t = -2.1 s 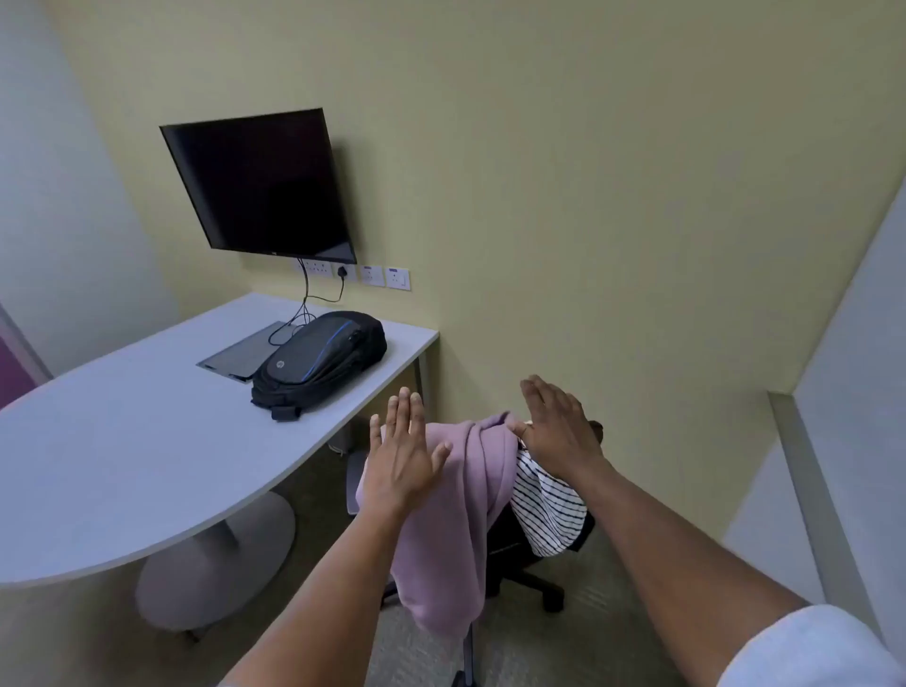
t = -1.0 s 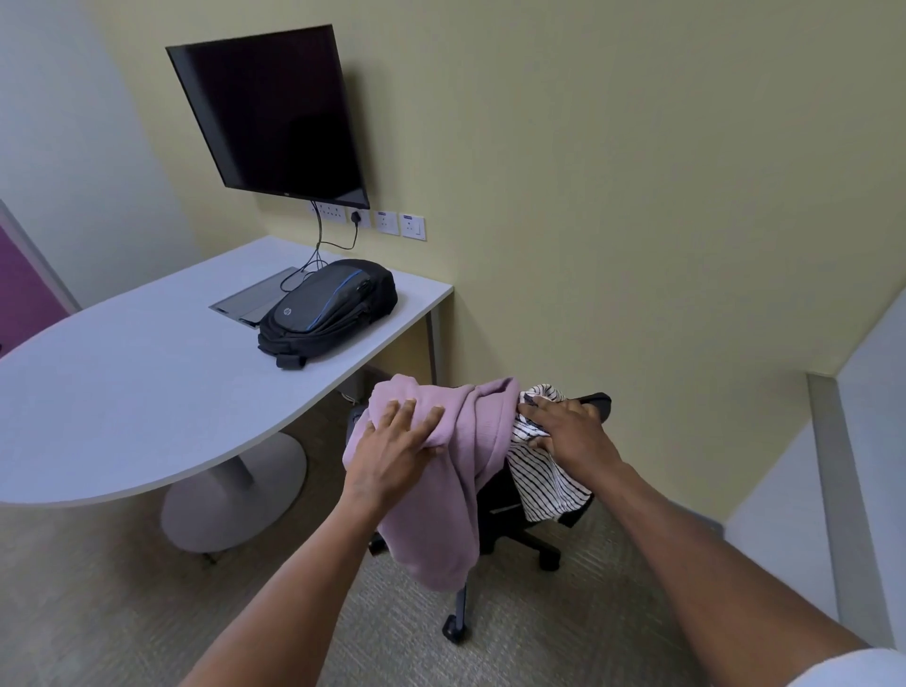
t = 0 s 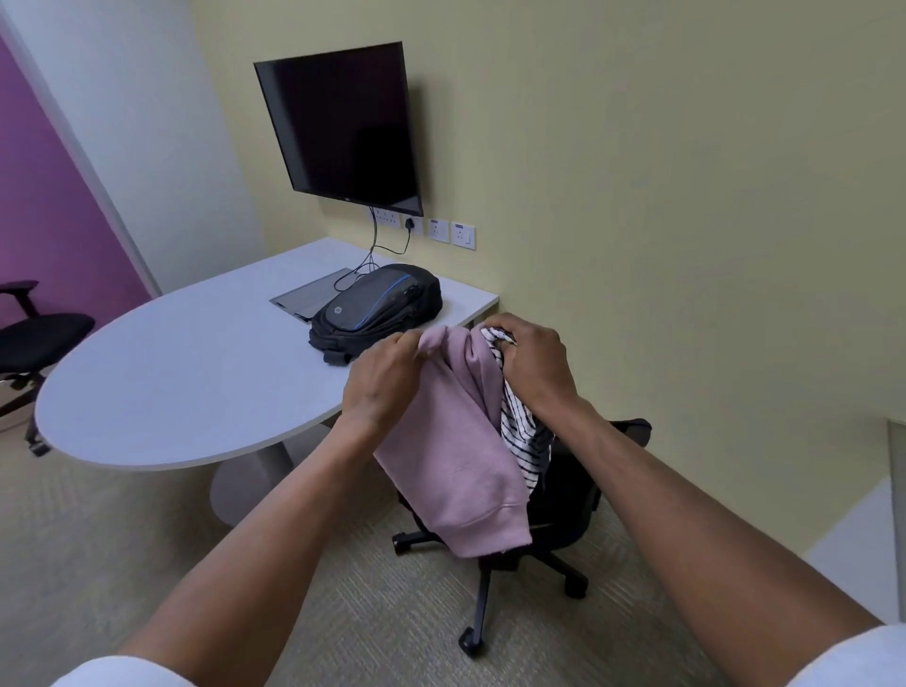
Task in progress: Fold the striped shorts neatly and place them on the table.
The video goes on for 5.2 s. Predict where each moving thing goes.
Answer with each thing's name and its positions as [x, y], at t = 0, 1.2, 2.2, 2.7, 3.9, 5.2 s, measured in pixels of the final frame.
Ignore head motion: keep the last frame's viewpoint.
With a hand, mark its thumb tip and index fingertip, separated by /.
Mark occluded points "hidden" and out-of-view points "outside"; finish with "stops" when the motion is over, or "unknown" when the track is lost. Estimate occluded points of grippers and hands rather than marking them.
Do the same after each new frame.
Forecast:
pink hoodie: [453, 439] [72, 338] [65, 217] [64, 182] [158, 274] [15, 226]
black-and-white striped shorts: [521, 425] [178, 333] [128, 216] [135, 201] [234, 315] [191, 269]
left hand: [417, 343]/[415, 341] [115, 283]/[127, 277] [75, 190]/[83, 177] [113, 181]/[122, 171] [196, 342]/[202, 316] [189, 285]/[195, 278]
right hand: [498, 339]/[478, 325] [195, 274]/[173, 259] [130, 175]/[122, 166] [158, 177]/[149, 166] [224, 329]/[227, 320] [215, 269]/[217, 275]

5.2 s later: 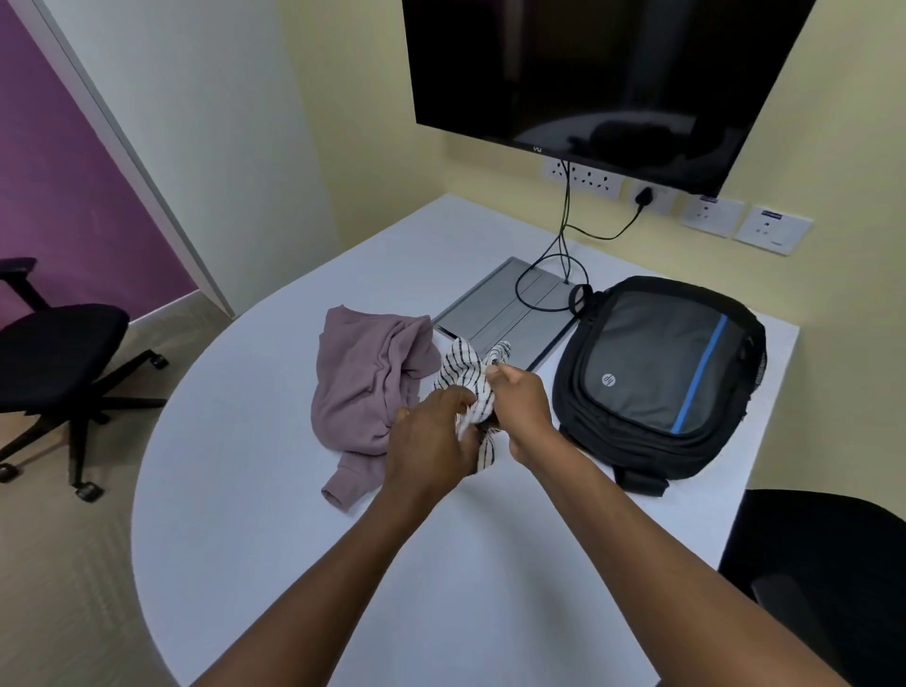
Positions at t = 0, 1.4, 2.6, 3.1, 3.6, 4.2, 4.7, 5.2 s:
black-and-white striped shorts: [470, 385] [516, 475] [452, 432] [466, 417] [453, 537] [457, 587] [463, 558] [474, 522]
left hand: [468, 424]/[469, 399] [525, 377]/[500, 376] [323, 303]/[334, 308] [273, 409]/[293, 378] [316, 617]/[322, 626] [320, 660]/[304, 677] [335, 522]/[332, 533] [355, 467]/[352, 471]
right hand: [491, 365]/[481, 369] [518, 390]/[513, 375] [611, 365]/[599, 370] [687, 435]/[658, 382] [626, 679]/[586, 642] outside [627, 539]/[626, 544] [599, 471]/[605, 474]

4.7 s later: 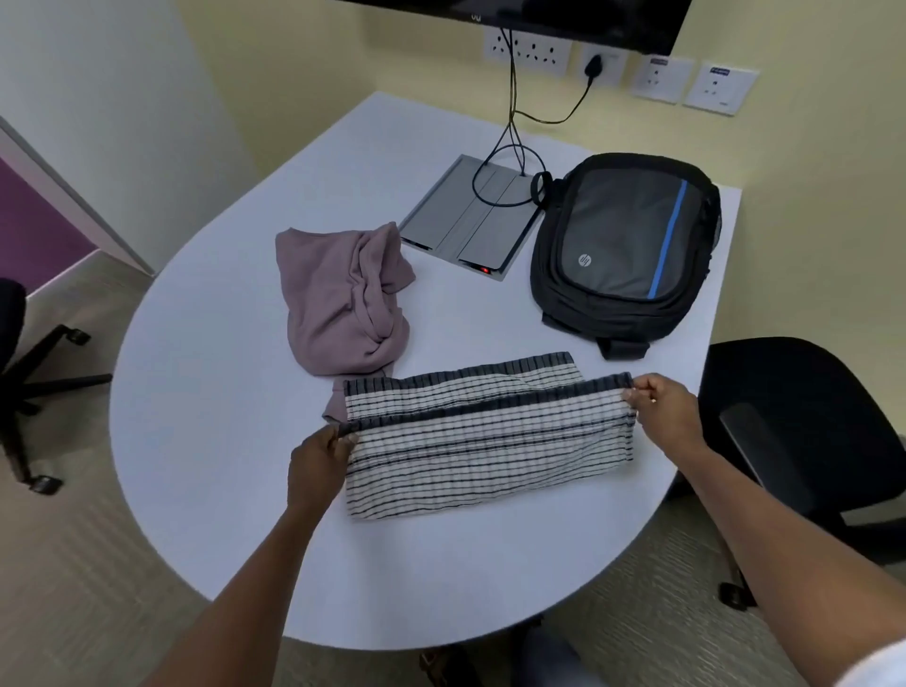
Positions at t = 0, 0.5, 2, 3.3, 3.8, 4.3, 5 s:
black-and-white striped shorts: [484, 439] [483, 410] [490, 411] [528, 396] [537, 401] [524, 396] [527, 401]
left hand: [351, 435]/[350, 445] [354, 384]/[352, 389] [388, 399]/[384, 403] [536, 327]/[528, 335] [556, 353]/[554, 360] [511, 460]/[500, 424] [499, 445]/[497, 437]
right hand: [628, 392]/[627, 396] [589, 344]/[595, 345] [358, 468]/[405, 447] [562, 411]/[565, 423] [600, 425]/[605, 401] [582, 480]/[564, 435] [595, 461]/[571, 441]

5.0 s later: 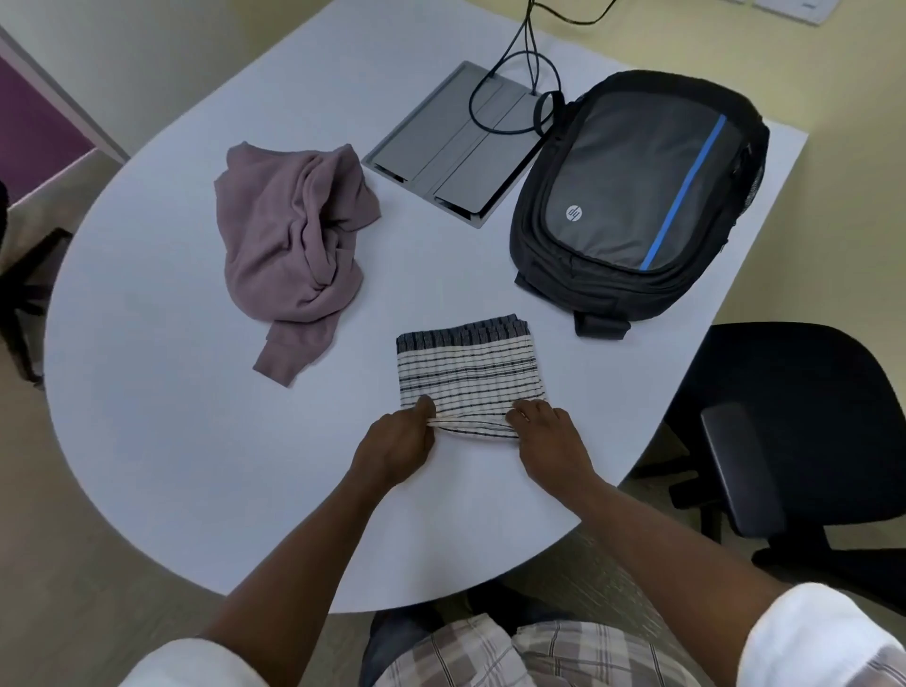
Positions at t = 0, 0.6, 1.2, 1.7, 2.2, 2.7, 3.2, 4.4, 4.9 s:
black-and-white striped shorts: [470, 377] [471, 385] [468, 361] [472, 350] [473, 347] [468, 355] [472, 359] [265, 428] [165, 384]
left hand: [426, 423]/[427, 413] [413, 450]/[426, 428] [409, 352]/[400, 376] [404, 330]/[405, 342] [462, 348]/[453, 313] [444, 366]/[423, 329] [424, 361]/[400, 354] [195, 444]/[202, 431] [96, 410]/[99, 406]
right hand: [537, 450]/[515, 425] [528, 401]/[531, 396] [521, 323]/[531, 315] [519, 309]/[528, 307] [486, 330]/[491, 301] [492, 345]/[501, 310] [515, 357]/[546, 338] [302, 414]/[315, 402] [184, 354]/[199, 340]

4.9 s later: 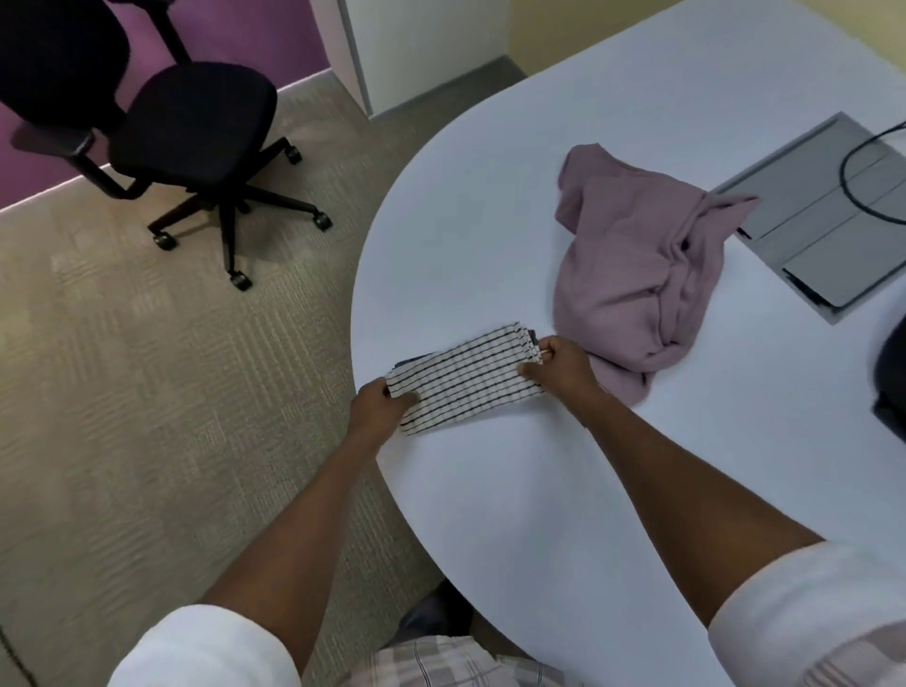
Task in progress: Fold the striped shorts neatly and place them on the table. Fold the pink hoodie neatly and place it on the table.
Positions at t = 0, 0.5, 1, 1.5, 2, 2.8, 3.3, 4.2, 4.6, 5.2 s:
pink hoodie: [640, 269] [640, 269] [640, 269] [632, 273] [632, 275] [712, 405] [739, 452] [844, 412] outside [760, 482]
black-and-white striped shorts: [464, 378] [440, 331] [457, 322] [449, 341] stops
left hand: [416, 389]/[409, 381] [393, 345]/[377, 344] [434, 353]/[433, 305] [591, 347]/[587, 282] [636, 311]/[635, 310] [750, 499]/[745, 486] [766, 434]/[698, 372] outside outside [859, 476]/[828, 424]
right hand: [515, 366]/[528, 354] [505, 328]/[509, 312] [542, 312]/[544, 300] [683, 363]/[678, 355] [781, 472]/[776, 456] [854, 501]/[865, 490] outside outside outside outside

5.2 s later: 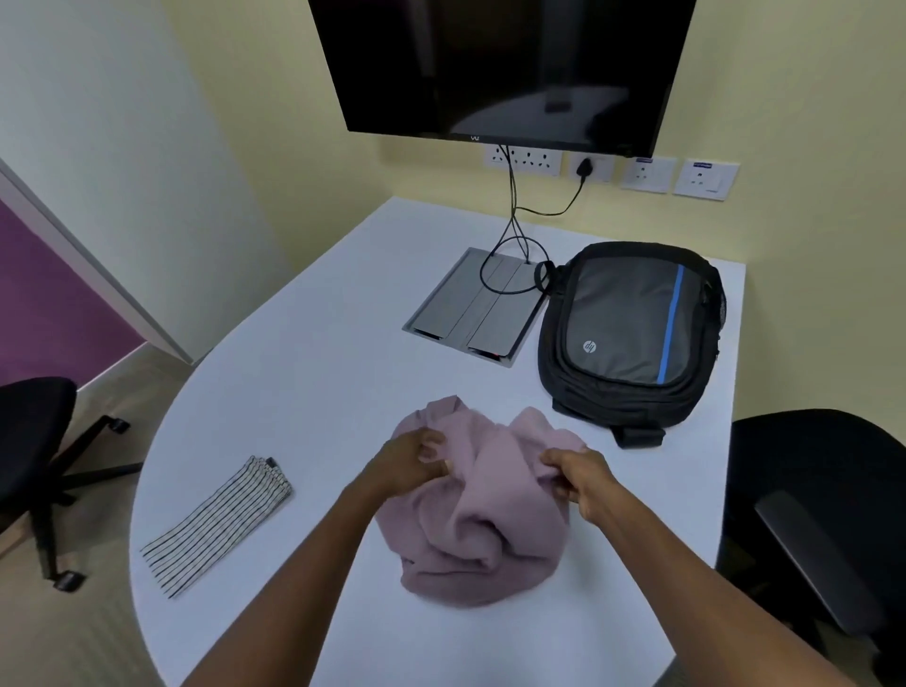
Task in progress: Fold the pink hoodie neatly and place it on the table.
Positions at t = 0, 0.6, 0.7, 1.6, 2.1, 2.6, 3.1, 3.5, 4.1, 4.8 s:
pink hoodie: [478, 503] [481, 492] [479, 475] [467, 423] [429, 339] [432, 339] [398, 285] [424, 254] [520, 342] [497, 330]
left hand: [460, 466]/[447, 441] [449, 409]/[450, 400] [441, 385]/[446, 377] [400, 271]/[439, 260] [379, 154]/[415, 144] [358, 243]/[333, 220] [173, 132]/[201, 121] [89, 82]/[86, 118] [422, 323]/[392, 251] [348, 270]/[360, 275]
right hand: [544, 469]/[549, 463] [554, 456]/[572, 436] [530, 412]/[541, 375] [492, 333]/[502, 321] [482, 293]/[479, 268] [513, 206]/[509, 204] [506, 33]/[494, 12] outside [553, 106]/[531, 84] [579, 106]/[565, 84]

